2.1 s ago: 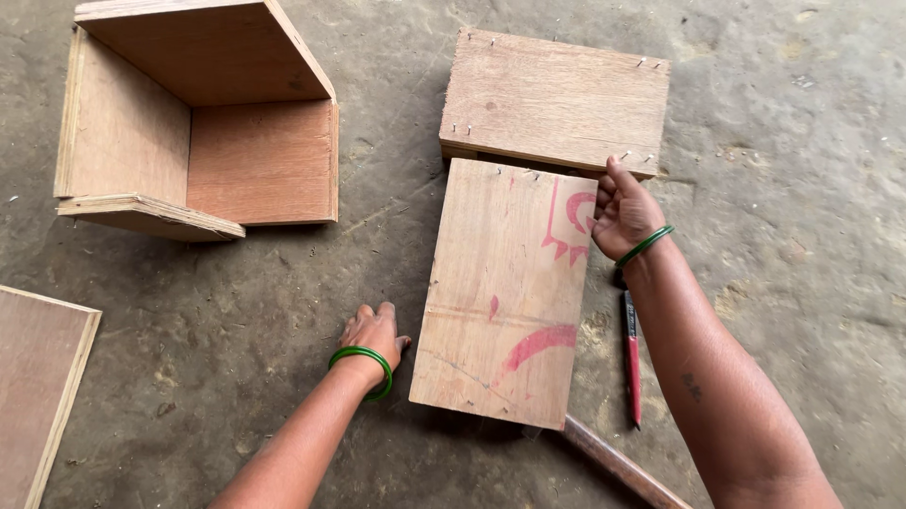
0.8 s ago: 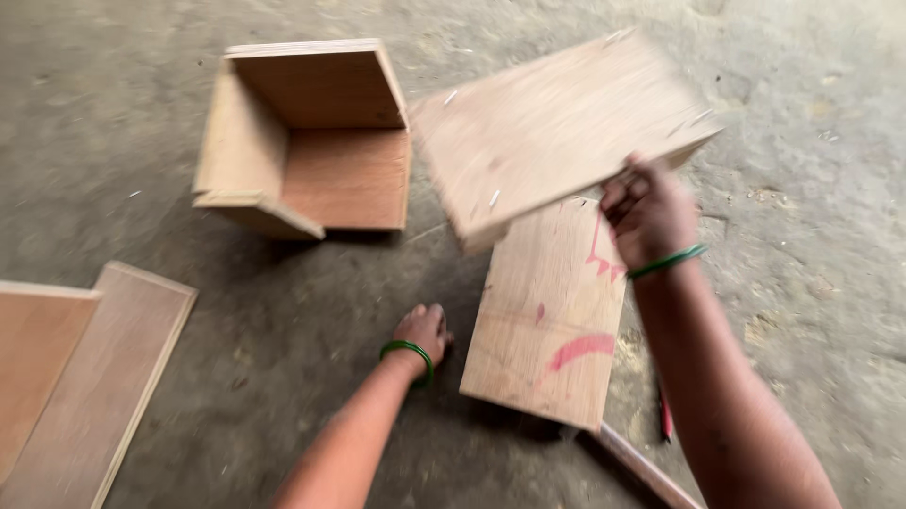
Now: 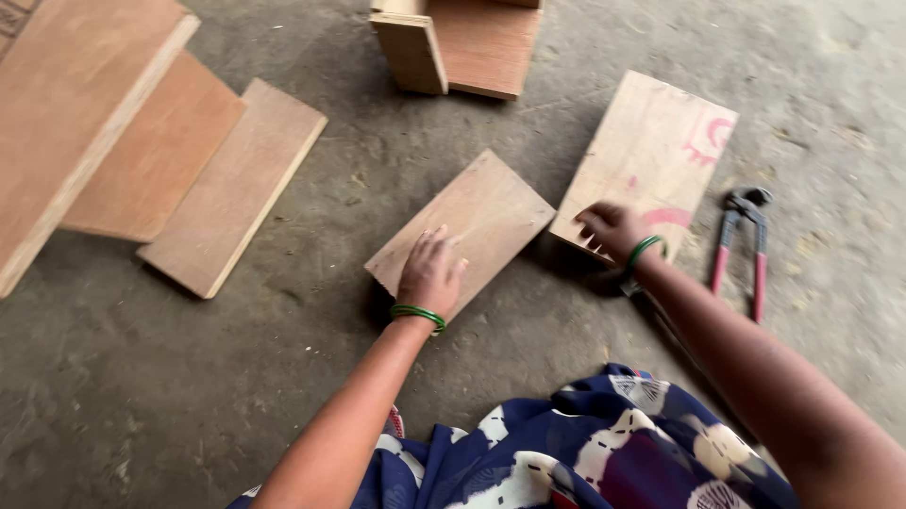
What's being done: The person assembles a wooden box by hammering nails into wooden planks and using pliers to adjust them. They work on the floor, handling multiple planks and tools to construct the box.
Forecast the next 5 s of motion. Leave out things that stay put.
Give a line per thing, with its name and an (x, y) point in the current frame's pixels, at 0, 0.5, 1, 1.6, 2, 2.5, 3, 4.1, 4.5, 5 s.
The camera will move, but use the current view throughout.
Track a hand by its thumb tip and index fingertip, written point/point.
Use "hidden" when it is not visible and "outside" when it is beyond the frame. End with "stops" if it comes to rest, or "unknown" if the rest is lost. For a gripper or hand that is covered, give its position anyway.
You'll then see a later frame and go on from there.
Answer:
plain plywood board with nails: (462, 238) (405, 279) stops
plywood board with pink markings: (647, 170) (578, 182) (589, 183) (609, 125) (615, 66) (611, 93) (610, 87) (613, 92) (619, 95) (628, 49)
left hand: (463, 261)/(457, 236) (469, 328)/(441, 246) unknown
right hand: (582, 218)/(579, 220) (631, 213)/(627, 217) (633, 213)/(627, 218) (663, 158)/(649, 162) (671, 89)/(655, 90) (672, 86)/(658, 90) (678, 101)/(680, 90) (568, 142)/(550, 146) (584, 151)/(574, 155) (645, 118)/(644, 129)

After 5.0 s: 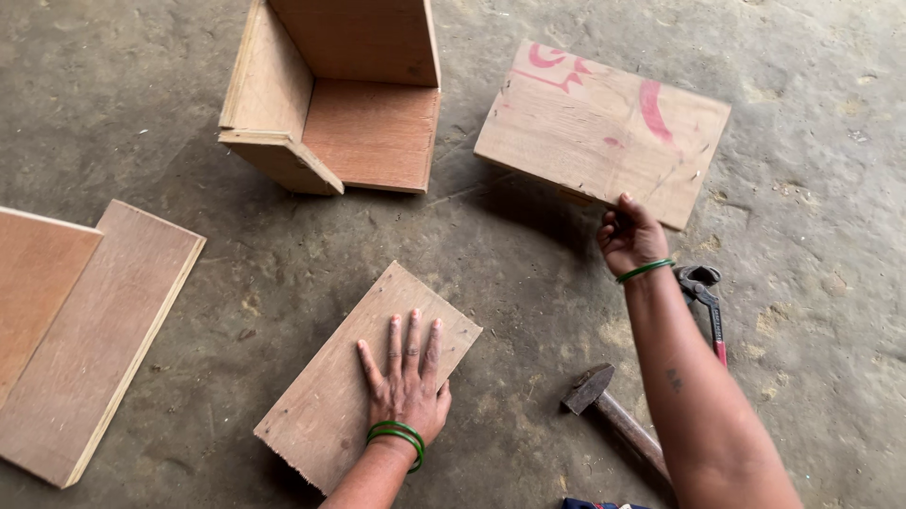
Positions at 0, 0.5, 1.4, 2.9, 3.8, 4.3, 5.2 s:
plain plywood board with nails: (368, 379) (368, 379) (368, 379) (373, 404) (407, 373) (400, 405) (391, 427)
plywood board with pink markings: (603, 133) (601, 124) (589, 168) stops
left hand: (444, 383)/(434, 319) (447, 383)/(436, 317) (430, 387)/(434, 327) (372, 362)/(358, 346) (354, 393)/(335, 356) (337, 457)/(311, 445) outside/(323, 463)
right hand: (624, 195)/(624, 205) (637, 181)/(634, 188) (482, 355)/(485, 332) (482, 376)/(483, 364) (512, 359)/(512, 340) (515, 369)/(505, 355) (380, 499)/(329, 483)

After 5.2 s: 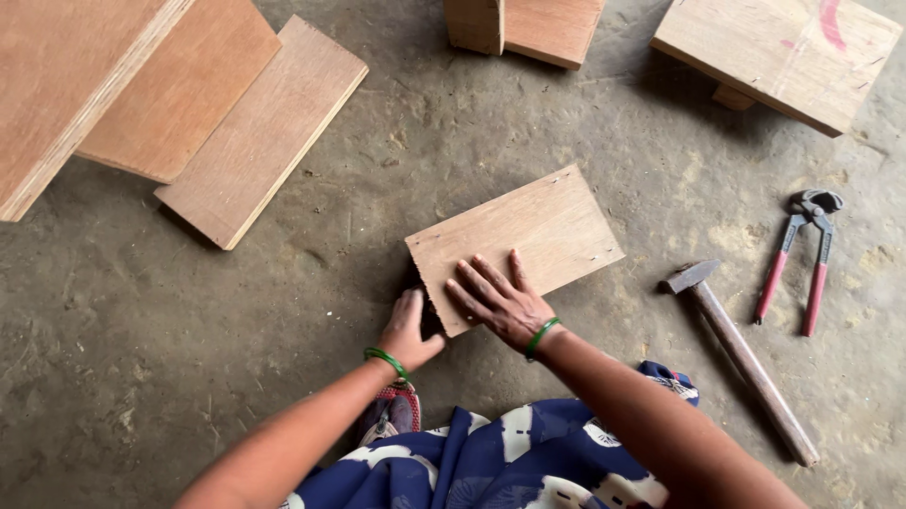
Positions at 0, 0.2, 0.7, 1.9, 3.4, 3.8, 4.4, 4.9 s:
plain plywood board with nails: (514, 249) (513, 247) (513, 247) (513, 247) (515, 240) (514, 237) (518, 236) (527, 235)
left hand: (439, 334)/(417, 286) (452, 323)/(433, 282) (446, 286)/(430, 263) (454, 320)/(443, 285) (456, 303)/(451, 291) (454, 294)/(452, 285) (458, 287)/(457, 293) (471, 291)/(465, 294)
right hand: (481, 312)/(447, 282) (484, 316)/(450, 287) (480, 319)/(449, 289) (487, 309)/(444, 284) (508, 301)/(471, 272) (531, 291)/(495, 261) (545, 272)/(498, 241) (546, 273)/(505, 246)

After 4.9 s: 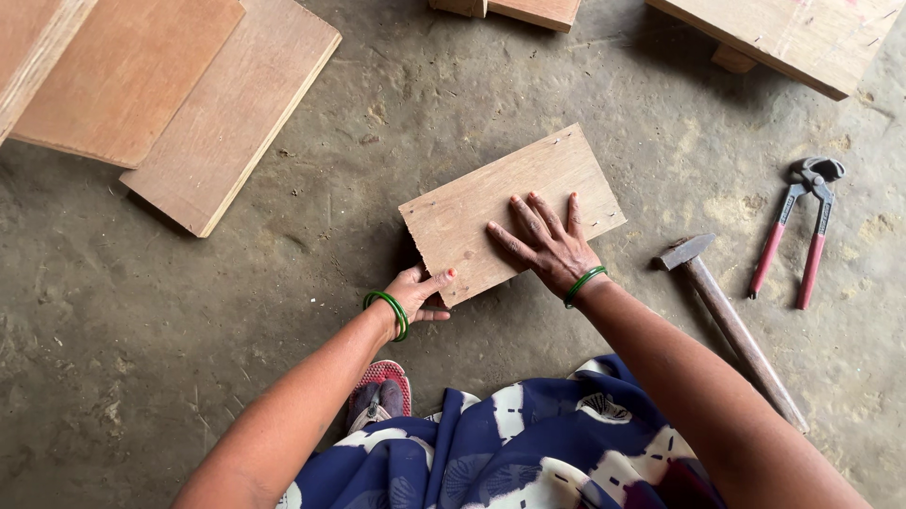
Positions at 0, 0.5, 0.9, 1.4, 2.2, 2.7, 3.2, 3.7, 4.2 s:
plain plywood board with nails: (511, 213) (505, 209) (505, 210) (510, 207) (536, 185) stops
red-handled pincers: (800, 226) (800, 226) (800, 226) (800, 226) (800, 226) (788, 216) (825, 218) (601, 255) (524, 296)
left hand: (453, 272)/(449, 271) (448, 277)/(437, 271) (449, 274)/(449, 281) (452, 270)/(452, 275) (472, 239)/(470, 247) (469, 239)/(469, 247) (474, 238)/(470, 247) (475, 233)/(470, 243) (475, 231)/(470, 237)
right hand: (533, 252)/(489, 225) (546, 256)/(498, 224) (587, 200)/(607, 167) (600, 199)/(595, 193) (679, 219)/(688, 220) (740, 254)/(782, 231) (810, 257)/(830, 260) (667, 290)/(656, 295) (591, 304)/(593, 326)

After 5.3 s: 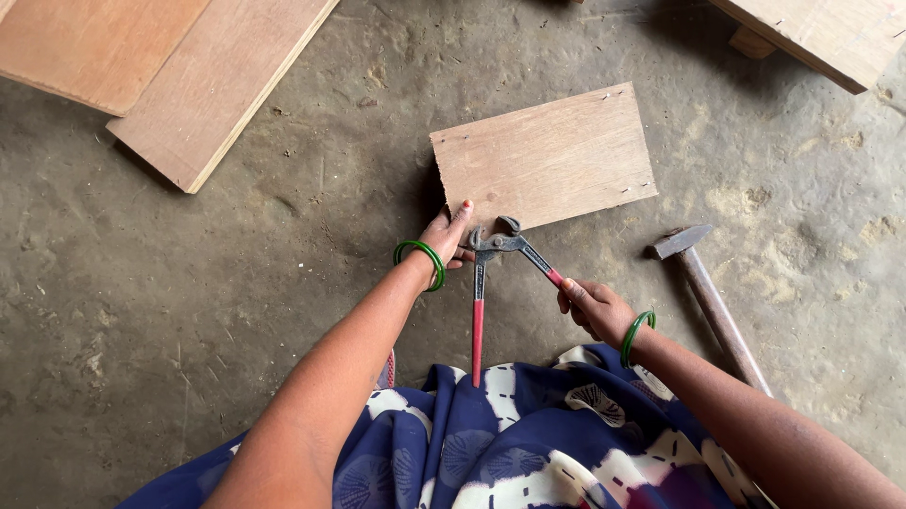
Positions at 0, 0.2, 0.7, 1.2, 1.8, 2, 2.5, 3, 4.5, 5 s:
red-handled pincers: (511, 277) (510, 275) (512, 288) (511, 290) (507, 286) (510, 286) (518, 282) (531, 273) (769, 238) (769, 238)
left hand: (468, 200)/(466, 205) (453, 214)/(451, 226) (497, 278)/(514, 289) (500, 281)/(516, 291) (445, 267)/(473, 157) (448, 268)/(479, 159) (460, 273)/(479, 160) (467, 261)/(482, 162) (445, 217)/(496, 186) (465, 213)/(497, 187)
right hand: (566, 281)/(565, 313) (564, 281)/(564, 313) (539, 313)/(537, 331) (500, 358)/(535, 298) (508, 338)/(535, 290) (515, 338)/(537, 293) (531, 336)/(547, 287) (559, 327)/(571, 280) (516, 259)/(513, 236) (512, 257)/(514, 244)

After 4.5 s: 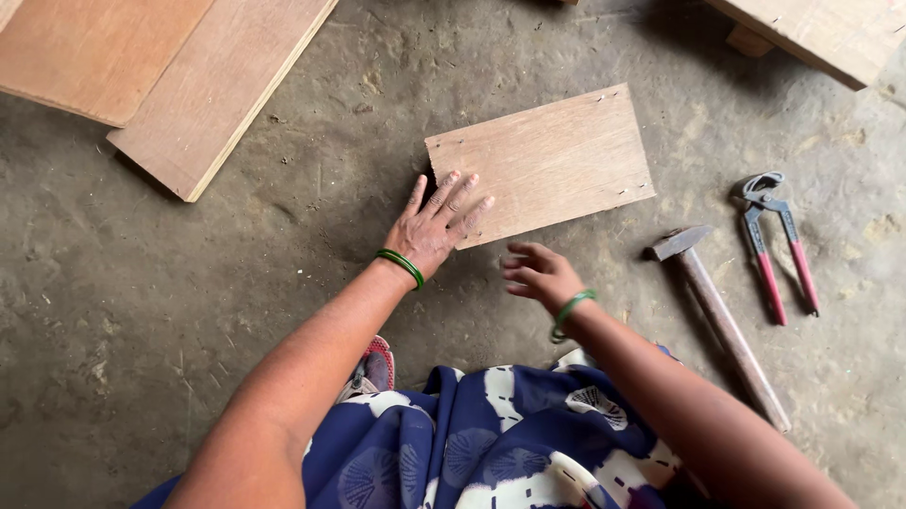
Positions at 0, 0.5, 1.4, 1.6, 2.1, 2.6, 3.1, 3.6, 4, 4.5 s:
plain plywood board with nails: (541, 164) (541, 164) (532, 155) (532, 155) (539, 152) (549, 137) (544, 126) (520, 106) (524, 91) (515, 82)
small wooden block: hidden hidden hidden hidden hidden hidden (481, 195) (467, 182) (461, 170) (450, 167)
left hand: (441, 228)/(490, 197) (461, 224)/(491, 198) (467, 241)/(441, 198) (472, 226)/(455, 208) (471, 217)/(466, 204) (459, 180)/(461, 182) (442, 155)/(455, 172) (430, 136)/(422, 193) (442, 135)/(447, 110) (459, 154)/(461, 118)
right hand: (513, 268)/(510, 245) (509, 266)/(511, 253) (506, 247)/(512, 240) (494, 244)/(507, 223) (484, 240)/(497, 222) (479, 218)/(489, 192) (465, 203)/(491, 161) (450, 181)/(477, 159) (435, 196)/(480, 143) (434, 180)/(473, 132)

